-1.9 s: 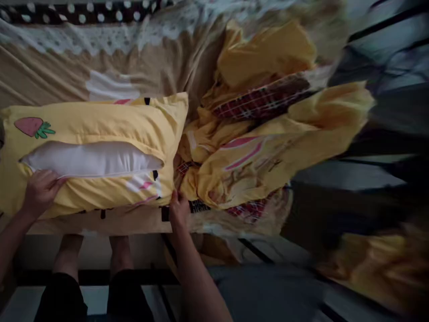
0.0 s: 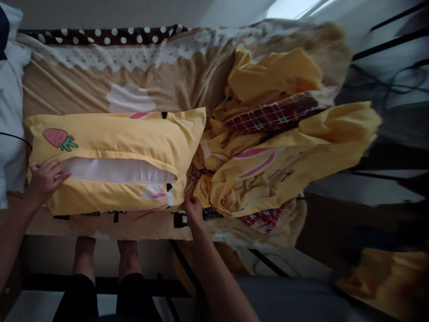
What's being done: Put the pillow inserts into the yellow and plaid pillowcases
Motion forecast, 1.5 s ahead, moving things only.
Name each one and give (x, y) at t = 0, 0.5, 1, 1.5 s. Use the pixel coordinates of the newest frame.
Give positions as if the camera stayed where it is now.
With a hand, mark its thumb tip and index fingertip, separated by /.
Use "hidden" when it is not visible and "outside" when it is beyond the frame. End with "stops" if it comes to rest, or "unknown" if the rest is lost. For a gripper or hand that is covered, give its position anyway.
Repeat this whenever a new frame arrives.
pillow in yellow rabbit-print pillowcase: (113, 163) (128, 171) (101, 181) (101, 178)
left hand: (68, 170)/(58, 178) (53, 168)/(53, 175) (110, 176)/(119, 161) (52, 189)/(57, 186)

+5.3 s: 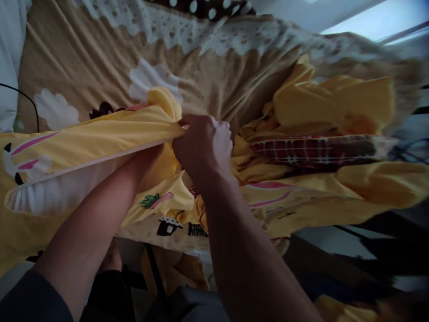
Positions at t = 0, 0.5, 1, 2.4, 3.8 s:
pillow in yellow rabbit-print pillowcase: (90, 165) (90, 166) (87, 175) (84, 176) (95, 179)
right hand: (180, 132)/(172, 126) (186, 130)/(173, 115) (181, 113)/(176, 118) (152, 158)/(151, 160) (181, 183)/(178, 190)

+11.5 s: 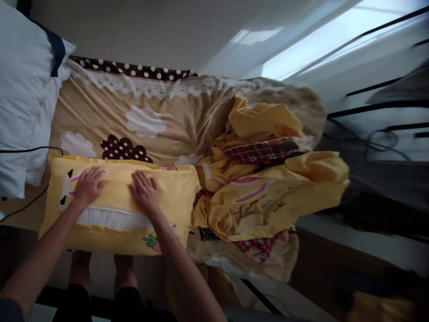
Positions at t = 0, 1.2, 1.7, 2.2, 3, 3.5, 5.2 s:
pillow in yellow rabbit-print pillowcase: (119, 204) (121, 212) (123, 201) (125, 199) (119, 211) (115, 215) (133, 170)
left hand: (102, 181)/(103, 173) (38, 205)/(44, 217) (43, 204)/(45, 201) (48, 208)/(50, 214) (48, 225)/(53, 215) (79, 201)/(81, 202) (70, 238)/(74, 236)
right hand: (134, 187)/(134, 177) (188, 222)/(181, 229) (182, 217)/(189, 209) (171, 222)/(177, 209) (176, 245)/(183, 226) (166, 222)/(162, 223) (202, 247)/(203, 235)

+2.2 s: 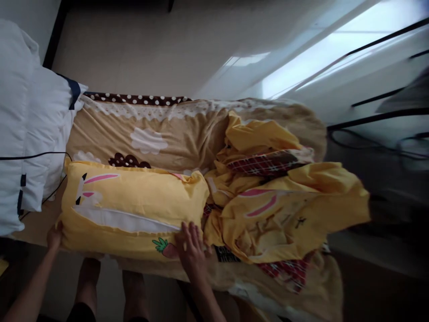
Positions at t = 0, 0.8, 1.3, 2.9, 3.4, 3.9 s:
pillow in yellow rabbit-print pillowcase: (133, 213) (127, 222) (124, 229) (139, 184) (139, 186) (138, 190)
left hand: (60, 221)/(61, 227) (64, 233)/(68, 224) (89, 214)/(91, 215) (81, 250)/(85, 249) (69, 182)/(75, 186) (120, 189)/(125, 177)
right hand: (180, 237)/(184, 222) (186, 258)/(190, 238) (176, 237)/(172, 238) (217, 265)/(218, 253) unknown

